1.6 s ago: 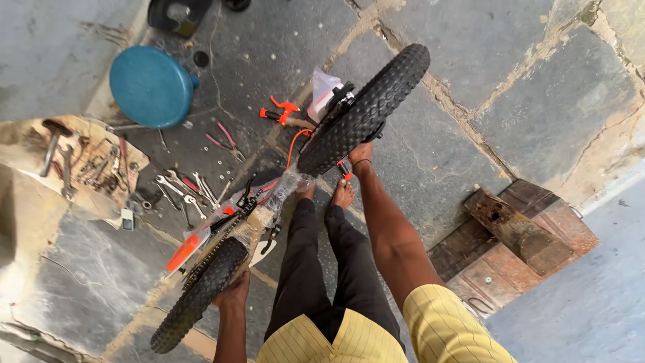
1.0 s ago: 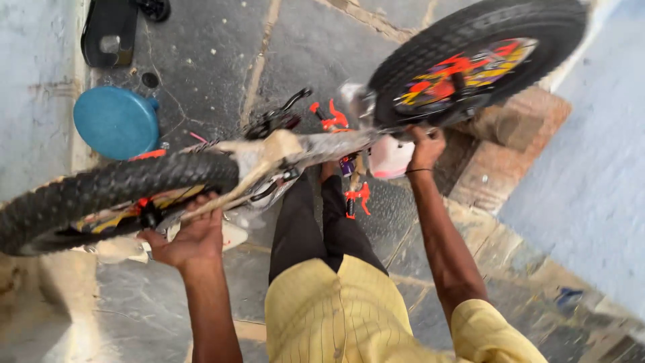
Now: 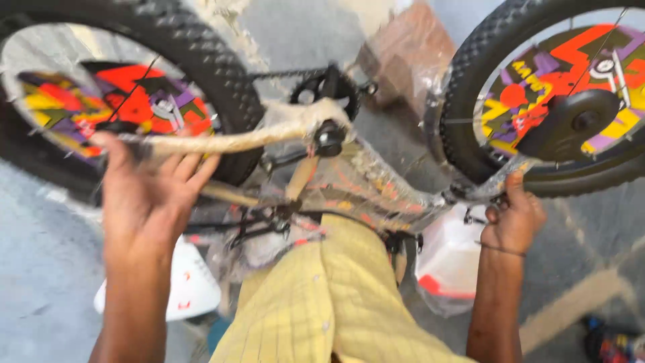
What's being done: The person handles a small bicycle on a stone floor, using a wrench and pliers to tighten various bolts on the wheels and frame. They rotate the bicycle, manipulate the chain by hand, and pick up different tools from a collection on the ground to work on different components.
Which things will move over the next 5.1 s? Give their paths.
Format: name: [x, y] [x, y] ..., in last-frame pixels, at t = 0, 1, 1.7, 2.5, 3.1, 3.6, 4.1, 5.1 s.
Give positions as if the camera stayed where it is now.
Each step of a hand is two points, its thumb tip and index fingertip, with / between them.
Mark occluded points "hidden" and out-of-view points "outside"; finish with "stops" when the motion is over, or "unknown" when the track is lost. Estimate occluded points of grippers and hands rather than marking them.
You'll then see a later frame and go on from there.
small bicycle with fat tires: [338, 166] outside outside outside outside outside outside outside
right hand: [518, 173]/[514, 193] outside/[635, 232] outside outside/[637, 161] outside outside [514, 141]/[491, 169] [460, 141]/[452, 151]

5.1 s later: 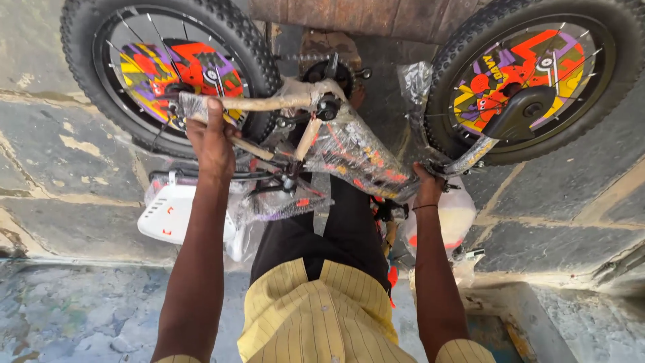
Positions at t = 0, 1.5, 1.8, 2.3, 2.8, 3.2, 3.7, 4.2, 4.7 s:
small bicycle with fat tires: [333, 139] [350, 158] [355, 170] [353, 175] [386, 188] [341, 174] [308, 249] [258, 282] [268, 238]
left hand: [212, 101]/[215, 106] [230, 140]/[224, 133] [232, 151]/[230, 147] [247, 154]/[240, 150] [239, 182]/[223, 180] [202, 197]/[201, 186] [119, 319]/[136, 289] [142, 359]/[164, 317] [159, 302]/[177, 274]
right hand: [417, 163]/[424, 162] [454, 192]/[441, 198] [456, 202]/[445, 214] [449, 203]/[439, 213] [515, 242]/[490, 235] [463, 209]/[455, 220] [427, 241]/[425, 239] [379, 240]/[378, 235] [393, 212]/[398, 202]

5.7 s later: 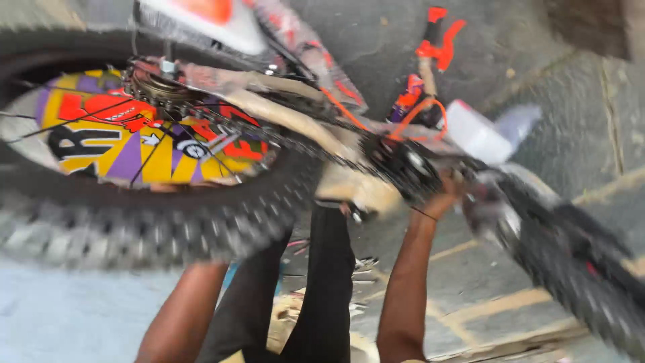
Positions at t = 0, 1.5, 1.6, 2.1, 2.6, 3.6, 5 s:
small bicycle with fat tires: [368, 161] [356, 108] [355, 109] [350, 108] [352, 106] [354, 67] [362, 76]
left hand: [196, 177]/[203, 165] [241, 204]/[229, 173] [239, 201]/[226, 172] [240, 197]/[223, 181] [240, 185]/[224, 165] [232, 184]/[218, 164] [341, 223]/[390, 172]
right hand: [446, 176]/[456, 167] [427, 186]/[427, 180] [406, 181]/[414, 171] [433, 162]/[432, 158] [474, 183]/[467, 187] [484, 167]/[463, 151] [384, 143]/[369, 125]

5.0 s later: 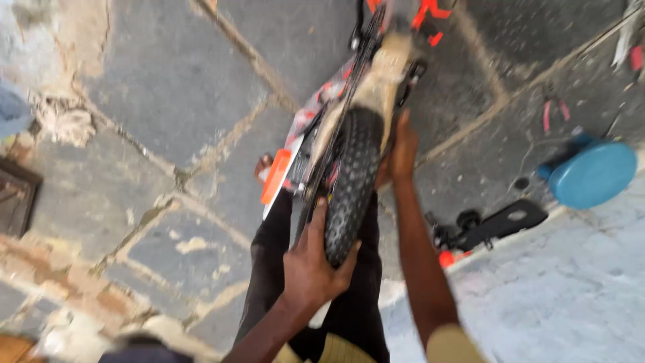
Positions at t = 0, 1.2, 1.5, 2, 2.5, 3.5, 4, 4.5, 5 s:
small bicycle with fat tires: [381, 71] [391, 68] [398, 64] [382, 69] [395, 87] [375, 153] [375, 83] [410, 85] [501, 37]
left hand: [357, 251]/[319, 207] [351, 256]/[317, 210] [352, 262]/[319, 214] [371, 259]/[337, 211] [49, 248]/[39, 263] [458, 5]/outside outside outside outside
right hand: [409, 105]/[389, 114] [427, 123]/[409, 127] [443, 35]/[438, 42] [528, 202]/[499, 196] [310, 301]/[308, 303] [394, 286]/[406, 290] [407, 218]/[439, 212] [477, 222]/[494, 206] [618, 196]/outside

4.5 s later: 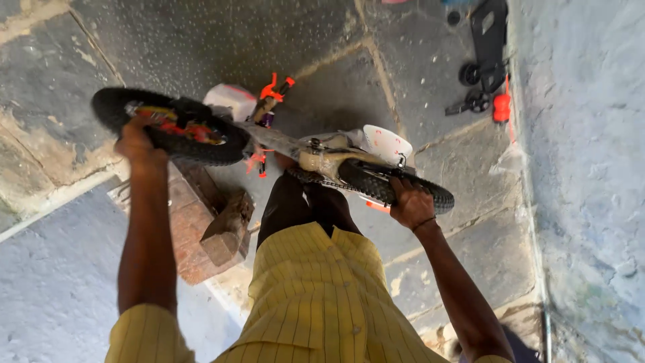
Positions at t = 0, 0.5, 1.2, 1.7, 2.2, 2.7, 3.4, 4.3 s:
small bicycle with fat tires: [312, 156] [298, 90] [276, 44] [284, 42] [273, 35] [283, 35] [248, 24] [248, 24]
left hand: [149, 114]/[146, 112] [99, 121]/[99, 110] [122, 133]/[127, 133] [149, 139]/[165, 150] [147, 143]/[158, 143] [177, 157]/[177, 142] [369, 157]/[367, 159] [355, 149]/[345, 144]
right hand: [397, 200]/[394, 178] [417, 93]/[400, 63] outside outside outside outside [453, 99]/[456, 91] [501, 26]/[497, 12]

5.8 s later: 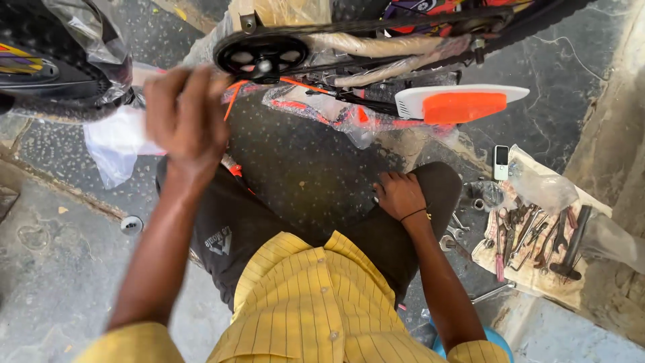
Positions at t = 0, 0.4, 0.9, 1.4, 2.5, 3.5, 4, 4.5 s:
small bicycle with fat tires: [267, 48] [257, 54] [262, 50] [259, 35] [318, 79] stops
silver adjustable wrench: hidden hidden hidden hidden hidden [429, 257] [451, 185] hidden
left hand: [214, 74]/[205, 67] [319, 95]/[306, 66] [337, 90]/[341, 71] [191, 74]/[197, 74] [367, 174]/[361, 158] [275, 235]/[267, 230] [281, 190]/[272, 186] [291, 261]/[286, 253]
right hand: [377, 184]/[382, 176] [377, 185]/[385, 180] [373, 182]/[380, 178] [377, 180]/[385, 174] [410, 262]/[414, 260] [415, 268]/[415, 262] [443, 201]/[450, 202] unknown

